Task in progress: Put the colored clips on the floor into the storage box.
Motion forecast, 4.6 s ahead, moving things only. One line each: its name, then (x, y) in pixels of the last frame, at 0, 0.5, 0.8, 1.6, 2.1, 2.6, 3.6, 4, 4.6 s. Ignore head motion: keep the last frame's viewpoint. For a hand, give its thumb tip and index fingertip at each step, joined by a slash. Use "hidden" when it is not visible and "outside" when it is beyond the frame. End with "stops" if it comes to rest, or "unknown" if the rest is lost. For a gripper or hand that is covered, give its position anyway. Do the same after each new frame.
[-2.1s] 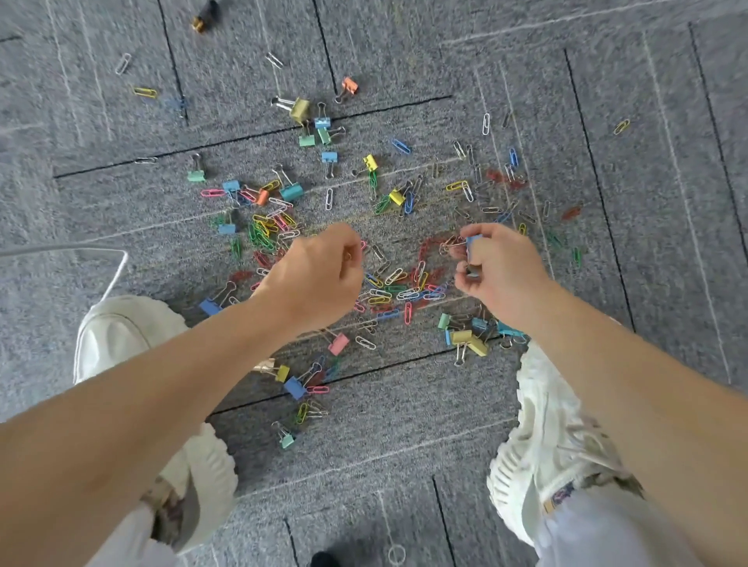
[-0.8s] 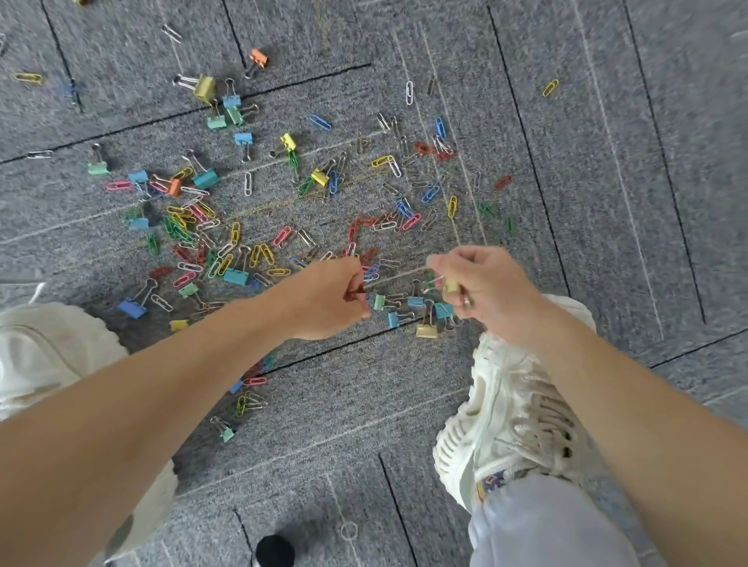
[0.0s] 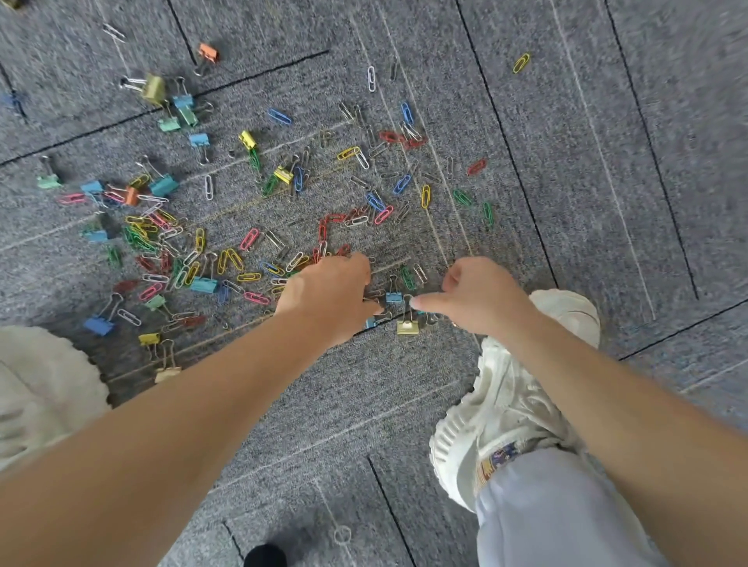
teal binder clip: (430, 304) (436, 306) (440, 308) hidden hidden (451, 280) (446, 270) hidden hidden
small light blue binder clip: (370, 321) (370, 321) (370, 321) (370, 321) (370, 321) (370, 323) (370, 327) (368, 338) hidden
left hand: (380, 298)/(361, 274) (367, 306)/(357, 286) (358, 305)/(354, 299) (367, 304)/(357, 307) (354, 302)/(356, 292) (369, 307)/(373, 320) (391, 335)/(375, 314) (371, 335)/(363, 315) (358, 310)/(348, 330)
right hand: (409, 299)/(447, 305) (419, 302)/(442, 313) (430, 296)/(433, 300) (387, 286)/(408, 282) (390, 290)/(404, 279) (438, 265)/(420, 258) (436, 239)/(428, 246) (412, 324)/(405, 309) (409, 324)/(413, 304)

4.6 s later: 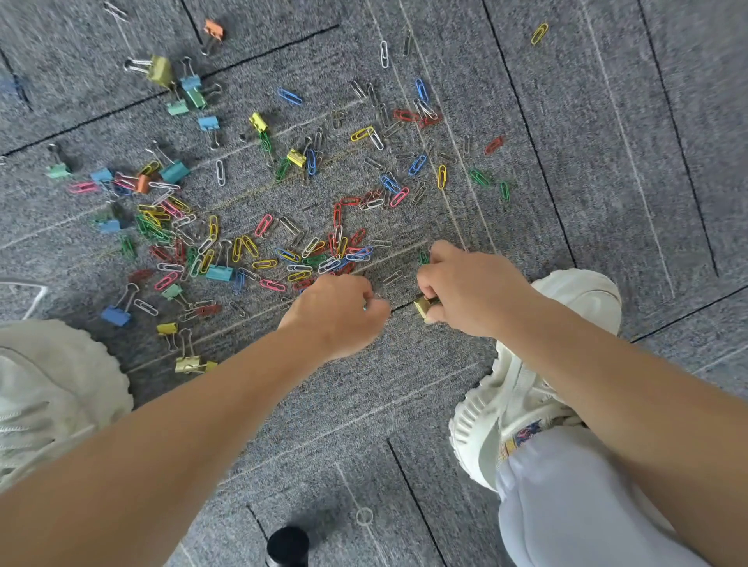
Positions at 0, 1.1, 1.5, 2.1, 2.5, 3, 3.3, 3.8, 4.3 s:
yellow binder clip: hidden (357, 315) hidden hidden hidden (311, 302) (325, 284) (348, 291) (349, 298)
yellow binder clip: (423, 307) (328, 272) (309, 272) (284, 271) (269, 271) hidden hidden hidden (350, 237)
blue binder clip: (224, 380) (224, 380) (224, 380) (234, 316) (243, 266) (273, 245) (301, 234) (318, 254) hidden
gold binder clip: (187, 365) (187, 365) (166, 331) hidden hidden hidden (204, 294) (216, 283) (228, 273)
small yellow binder clip: (212, 366) (212, 366) (212, 366) (205, 363) (200, 357) (217, 318) (222, 297) (231, 260) hidden
left hand: (375, 295)/(366, 315) (209, 312)/(234, 307) (206, 358)/(156, 368) (209, 359)/(174, 378) (199, 362)/(181, 373) (201, 335)/(235, 313) (189, 306)/(210, 286) (227, 288)/(239, 261) (230, 228)/(234, 249)
right hand: (426, 308)/(430, 288) (310, 266)/(307, 275) (240, 352)/(246, 344) (225, 362)/(212, 353) (232, 285)/(234, 297) (270, 262)/(241, 245) (307, 239)/(274, 233) (321, 265)/(291, 256) (309, 264)/(299, 257)

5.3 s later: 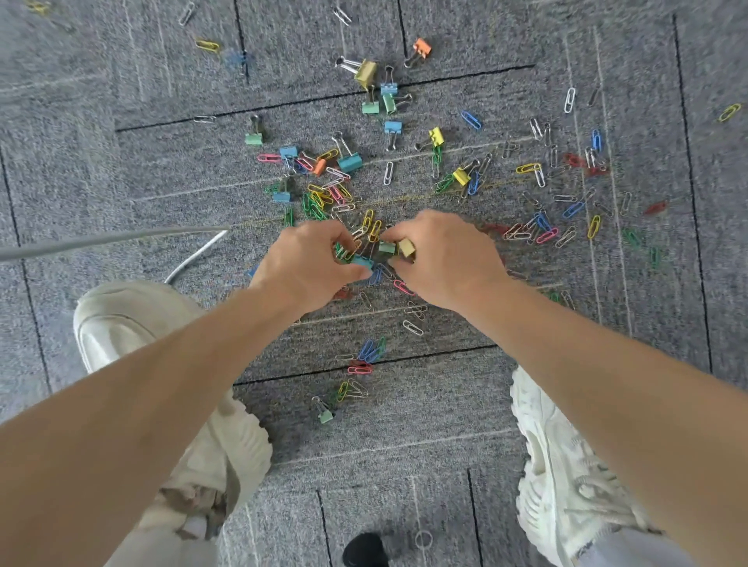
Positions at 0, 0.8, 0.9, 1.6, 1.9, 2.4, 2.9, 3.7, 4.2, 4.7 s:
yellow binder clip: (406, 248) (450, 226) (463, 218) (453, 218) (420, 232) (390, 242) (399, 242) (394, 245) (400, 239) (475, 213)
small yellow binder clip: (297, 302) (297, 302) (297, 302) (297, 302) (297, 302) hidden hidden hidden hidden (331, 68)
teal binder clip: (362, 267) (351, 270) (345, 270) (305, 266) hidden hidden hidden hidden hidden hidden
small green binder clip: (387, 248) (414, 241) (418, 240) hidden hidden hidden hidden hidden hidden hidden
left hand: (372, 265)/(352, 253) (356, 278)/(357, 270) (352, 274)/(362, 251) (316, 241)/(329, 255) (327, 264)/(301, 259) (321, 277)/(324, 265) (319, 274)/(309, 275) (316, 304)/(274, 296) (322, 284)/(319, 303) (328, 82)/(362, 79)
right hand: (389, 251)/(379, 228) (405, 237)/(406, 245) (412, 227)/(411, 232) (411, 237)/(393, 236) (385, 231)/(393, 262) (358, 242)/(366, 273) (368, 240)/(375, 272) (364, 243)/(371, 276) (367, 238)/(368, 271) (461, 128)/(462, 139)

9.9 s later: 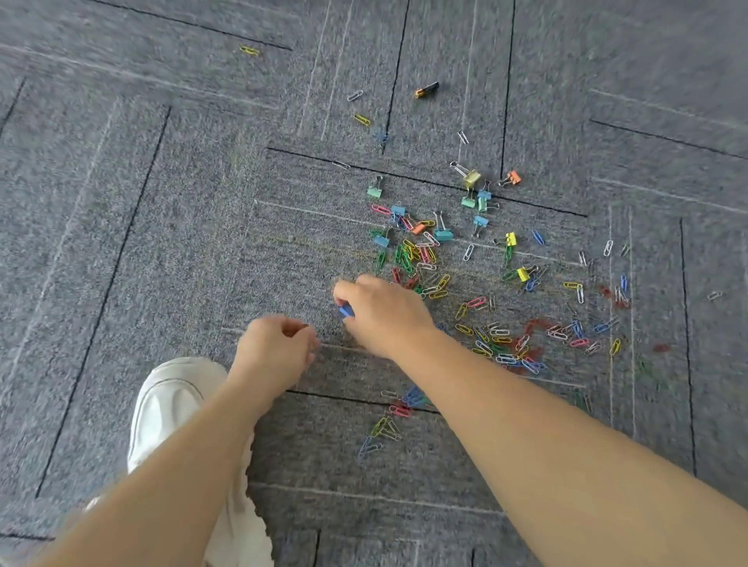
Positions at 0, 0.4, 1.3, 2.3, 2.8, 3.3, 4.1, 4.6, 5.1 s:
blue binder clip: (346, 310) (449, 267) hidden hidden hidden hidden hidden hidden hidden
teal binder clip: (444, 235) (444, 235) (440, 234) (500, 251) hidden hidden (495, 253) (489, 256) (474, 258)
small light blue binder clip: (381, 241) (381, 241) hidden (396, 259) hidden hidden hidden hidden (361, 242)
small light blue binder clip: (399, 210) (399, 210) (399, 210) (399, 210) hidden hidden hidden hidden (366, 221)
small light blue binder clip: (480, 221) (480, 221) hidden hidden (480, 220) hidden hidden hidden (468, 244)
small orange binder clip: (418, 228) (418, 228) (418, 228) (418, 228) (418, 228) (418, 228) hidden hidden (359, 217)
left hand: (310, 327)/(315, 342) (345, 266)/(350, 270) (376, 233)/(368, 239) (416, 224)/(410, 234) (416, 207)/(398, 207) (419, 205)/(401, 223) (428, 222)/(420, 218) (412, 222)/(412, 227) (366, 200)/(377, 209)
right hand: (349, 307)/(343, 300) (442, 279)/(431, 269) (427, 233)/(446, 223) (498, 247)/(482, 218) (474, 216)/(489, 211) (478, 222)/(492, 238) (473, 218)/(465, 221) (482, 219)/(485, 231) (474, 225)/(463, 219)

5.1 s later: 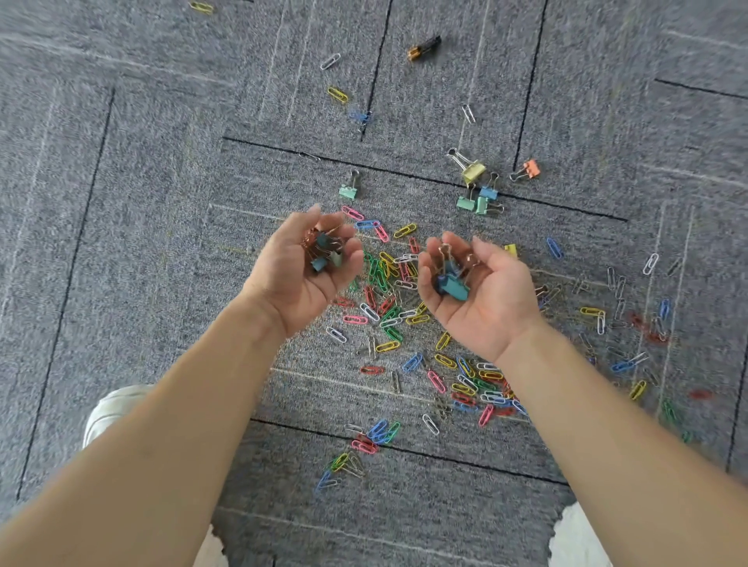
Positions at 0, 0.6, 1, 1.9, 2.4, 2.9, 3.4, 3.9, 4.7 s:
small green binder clip: (334, 260) hidden hidden (458, 266) (504, 264) (525, 268) (508, 258) (534, 239) (525, 235)
teal binder clip: (456, 289) (432, 299) (434, 299) (467, 280) (514, 283) (534, 288) (517, 278) (533, 272) (513, 264)
small light blue binder clip: (318, 264) (365, 273) hidden hidden hidden hidden hidden hidden hidden
small light blue binder clip: (450, 269) (428, 272) hidden hidden hidden hidden hidden hidden hidden
small green binder clip: (347, 192) (347, 192) (347, 192) (397, 207) (428, 217) hidden hidden hidden (411, 249)
large gold binder clip: (473, 173) (473, 173) (473, 173) (473, 173) (473, 173) (471, 183) hidden hidden (413, 225)
small green binder clip: (466, 203) (466, 203) (466, 203) (466, 203) (466, 203) hidden hidden hidden (427, 216)
left hand: (325, 212)/(336, 225) (356, 208)/(380, 233) (402, 220)/(408, 248) (360, 188)/(358, 188) (446, 196)/(456, 191) (486, 209)/(480, 176) (443, 198)/(435, 197) (447, 203)/(434, 189) (420, 217)/(440, 213)
right hand: (466, 239)/(444, 239) (453, 253)/(411, 250) (468, 244)/(418, 251) (482, 224)/(462, 224) (534, 227)/(514, 229) (557, 236)/(536, 233) (537, 223)/(517, 223) (544, 219)/(524, 221) (532, 211)/(515, 207)

